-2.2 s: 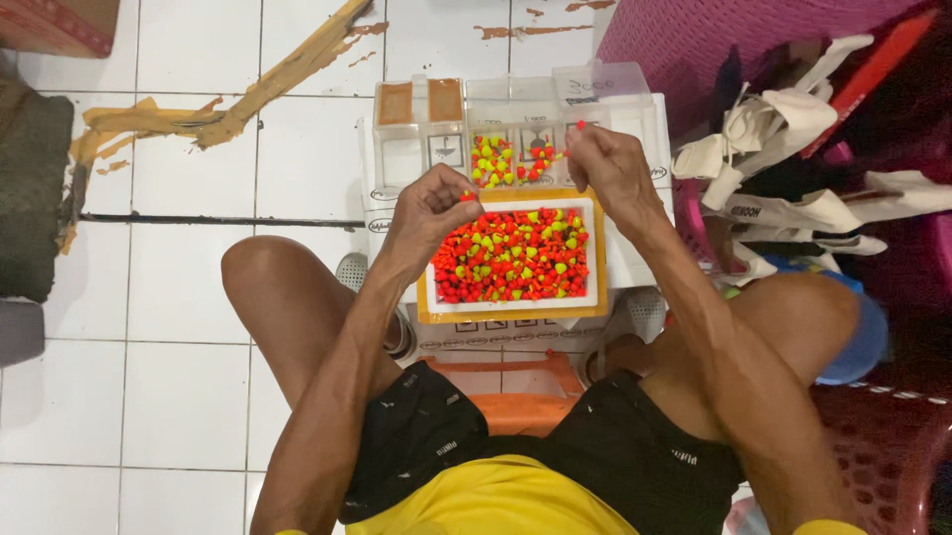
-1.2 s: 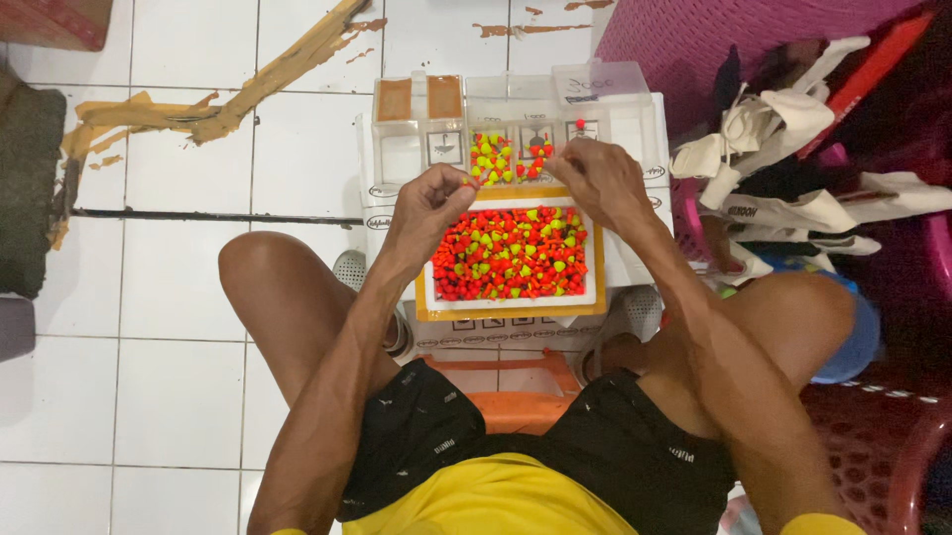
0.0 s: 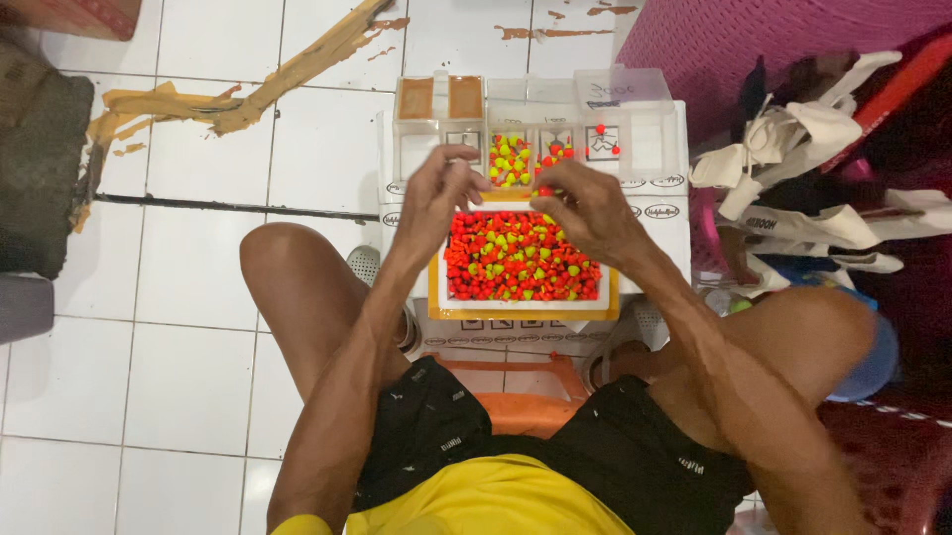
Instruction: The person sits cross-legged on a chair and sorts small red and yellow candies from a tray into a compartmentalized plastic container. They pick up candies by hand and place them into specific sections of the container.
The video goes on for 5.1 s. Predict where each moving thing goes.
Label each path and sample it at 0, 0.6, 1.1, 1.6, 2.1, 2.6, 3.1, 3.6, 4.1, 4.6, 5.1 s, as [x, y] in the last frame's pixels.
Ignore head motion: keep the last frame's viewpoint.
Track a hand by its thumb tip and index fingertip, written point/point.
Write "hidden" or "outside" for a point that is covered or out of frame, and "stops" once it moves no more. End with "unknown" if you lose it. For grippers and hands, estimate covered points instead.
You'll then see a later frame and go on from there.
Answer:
small red candy: [544, 190] [585, 154] [573, 160] [563, 169] [567, 166] [579, 158] [578, 158] [567, 153] hidden hidden hidden
small red candy: hidden hidden hidden hidden hidden hidden hidden [479, 207] [502, 213] [495, 213] [509, 212]
left hand: [466, 163]/[477, 156] [486, 266]/[490, 242] [473, 252]/[491, 240] [474, 255]/[491, 241] [476, 255]/[492, 241] [487, 251]/[492, 242] [495, 211]/[489, 220] [483, 217]/[500, 198] [516, 229]/[496, 199] [517, 221]/[506, 192] [513, 225]/[517, 187]
right hand: [533, 199]/[531, 191] [567, 161]/[585, 150] [562, 171]/[567, 152] [554, 179]/[556, 164] [558, 171]/[567, 163] [572, 165]/[577, 157] [572, 163]/[575, 158] [570, 160]/[575, 158] [524, 206]/[515, 195] [511, 221]/[509, 209] [504, 220]/[507, 204]

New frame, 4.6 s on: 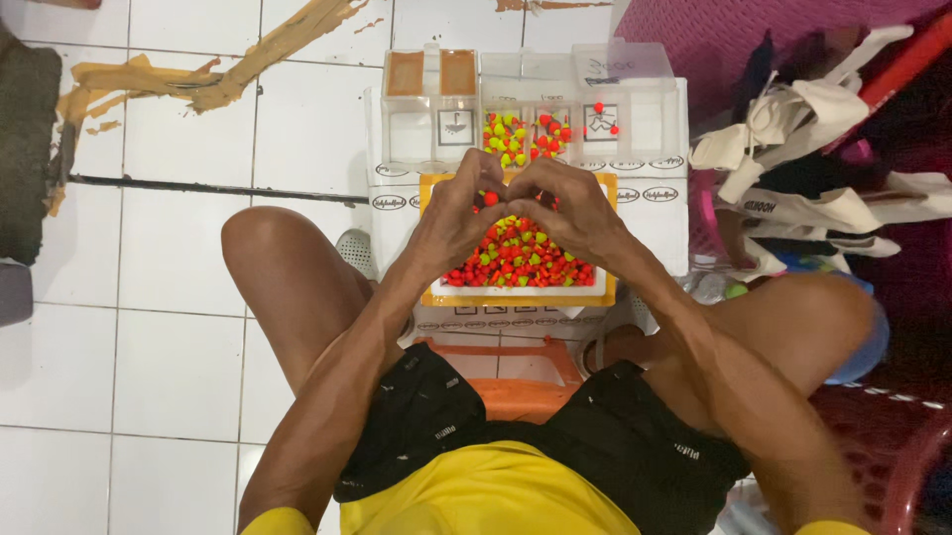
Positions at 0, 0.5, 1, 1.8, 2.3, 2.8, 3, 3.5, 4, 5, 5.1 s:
small red candy: [491, 198] [505, 196] [519, 194] [559, 155] [569, 148] [566, 168] [554, 166] [544, 171] [585, 134] hidden hidden
small red candy: hidden hidden hidden hidden [494, 191] [494, 183] [498, 182] [499, 180] [501, 180] [539, 173] hidden
left hand: [513, 206]/[502, 175] [509, 210]/[514, 170] [508, 201]/[507, 164] [490, 208]/[497, 202] [493, 178]/[500, 171] [490, 179]/[502, 167] [494, 182]/[496, 165] [492, 178]/[498, 161] [496, 184]/[500, 167] [471, 166]/[481, 149] [452, 163]/[466, 157]
right hand: [507, 206]/[505, 194] [500, 205]/[503, 187] [514, 201]/[503, 183] [548, 161]/[554, 158] [552, 159]/[555, 146] [562, 162]/[552, 184] [546, 175]/[543, 165] [540, 178]/[533, 158] [583, 142]/[584, 130] [532, 175]/[523, 170] [558, 158]/[552, 174]

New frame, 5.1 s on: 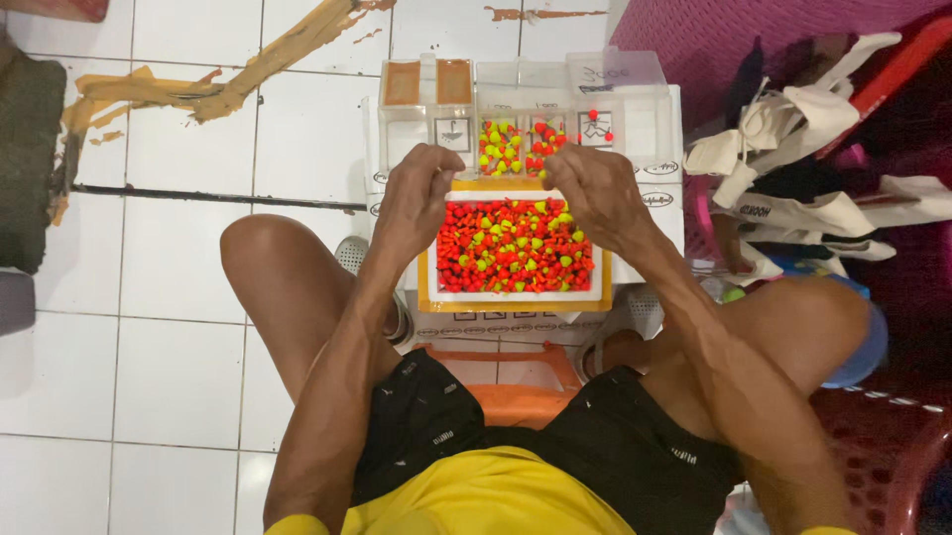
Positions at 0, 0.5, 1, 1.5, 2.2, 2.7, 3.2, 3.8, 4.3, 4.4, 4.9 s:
small red candy: hidden hidden hidden hidden hidden hidden [516, 181] [537, 161] [553, 146] [556, 143] [575, 141]
left hand: [447, 170]/[460, 164] [496, 206]/[504, 202] [495, 205]/[504, 205] [496, 198]/[502, 201] [489, 172]/[489, 184] [484, 170]/[486, 182] [497, 186]/[504, 196] [485, 206]/[490, 203] [488, 251]/[495, 234] [483, 245]/[493, 235] [486, 237]/[492, 232]
right hand: [550, 165]/[545, 181] [554, 158]/[565, 181] [546, 160]/[549, 172] [564, 142]/[565, 173] [580, 126]/[583, 152] [564, 143]/[566, 109] [515, 198]/[505, 170] [574, 138]/[577, 165] [550, 154]/[564, 162] [547, 156]/[561, 156] [565, 148]/[575, 148]

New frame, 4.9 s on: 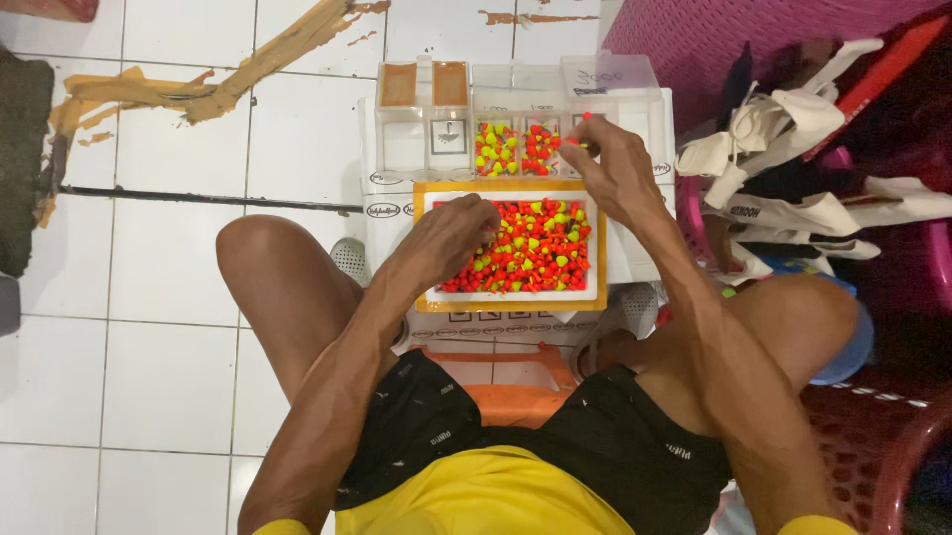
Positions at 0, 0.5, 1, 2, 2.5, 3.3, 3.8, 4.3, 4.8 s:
left hand: [485, 236]/[491, 231] [489, 212]/[497, 212] [496, 201]/[490, 185] [496, 198]/[491, 178] [483, 190]/[487, 182] [455, 213]/[459, 208] [467, 236]/[470, 230] [440, 201]/[444, 199] [452, 246]/[464, 241]
right hand: [563, 148]/[572, 149] [565, 155]/[566, 142] [505, 214]/[494, 184] [509, 201]/[499, 184] [570, 137]/[572, 154] [635, 112]/[631, 153] [625, 129]/[639, 139] [585, 138]/[627, 174] [580, 138]/[619, 167]

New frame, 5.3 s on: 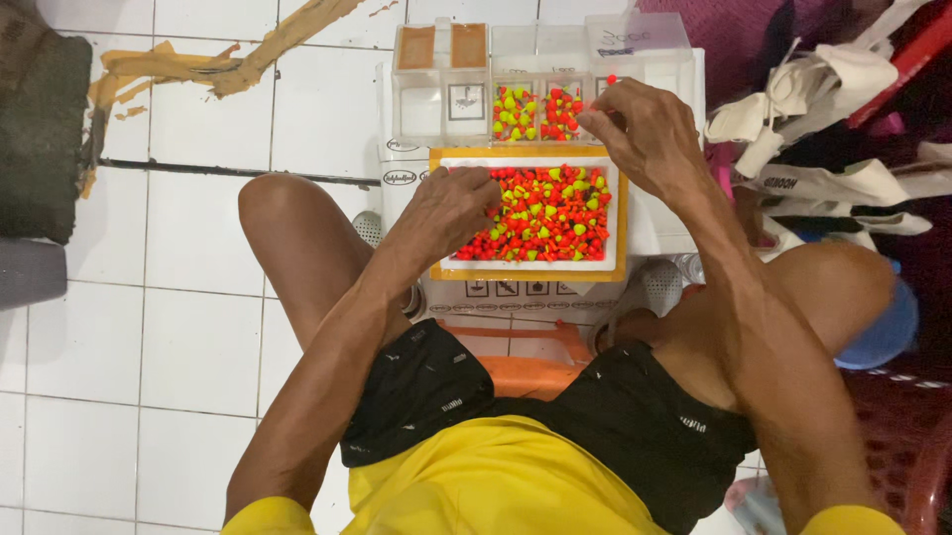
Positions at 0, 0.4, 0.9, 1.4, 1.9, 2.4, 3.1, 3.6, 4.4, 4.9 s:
small red candy: hidden hidden hidden [502, 168] [510, 185] [510, 175] [518, 165] [587, 98] [595, 92] hidden
left hand: [486, 211]/[486, 212] [486, 193]/[482, 190] [494, 178]/[496, 177] [499, 181]/[502, 159] [507, 195]/[499, 173] [502, 182]/[497, 164] [500, 167]/[497, 157] [430, 179]/[450, 168] [472, 176]/[485, 170] [532, 205]/[534, 200]
right hand: [585, 113]/[597, 123] [589, 115]/[594, 112] [581, 125]/[587, 128] [543, 154]/[529, 142] [518, 189]/[507, 175] [515, 182]/[510, 164] [516, 173]/[516, 158] [580, 107]/[590, 99] [585, 95]/[598, 103] [571, 105]/[587, 126]

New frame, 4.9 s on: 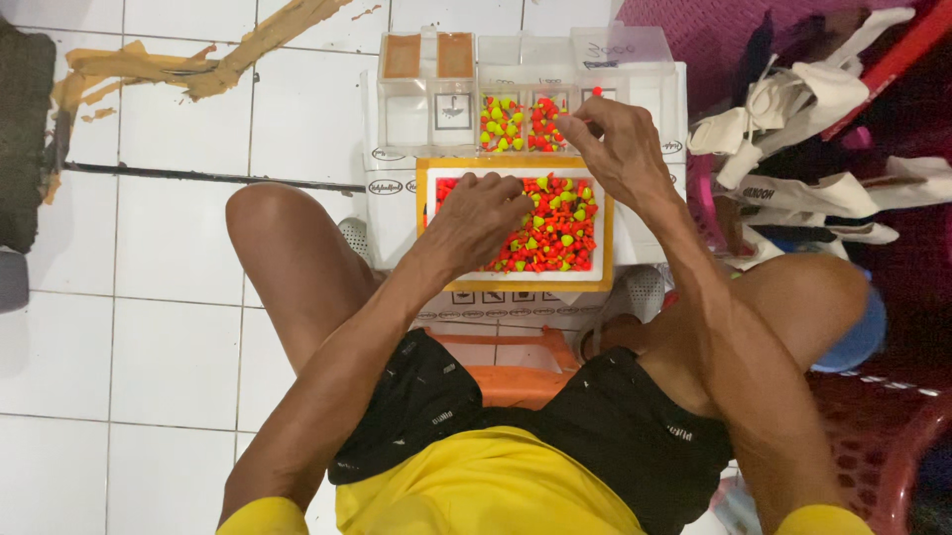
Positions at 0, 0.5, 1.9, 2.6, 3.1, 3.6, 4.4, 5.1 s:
small yellow candy: hidden hidden [564, 197] [546, 193] [521, 194] [576, 136] [600, 120] hidden
left hand: [520, 216]/[522, 212] [501, 196]/[504, 192] [490, 199]/[493, 198] [514, 198]/[526, 190] [516, 205]/[524, 197] [495, 175]/[503, 164] [505, 215]/[515, 201] [522, 197]/[512, 202]
right hand: [559, 118]/[575, 139] [565, 121]/[572, 126] [573, 203]/[567, 195] [546, 201]/[539, 185] [518, 204]/[510, 187] [566, 145]/[569, 124] [589, 127]/[603, 125] [575, 122]/[589, 148]

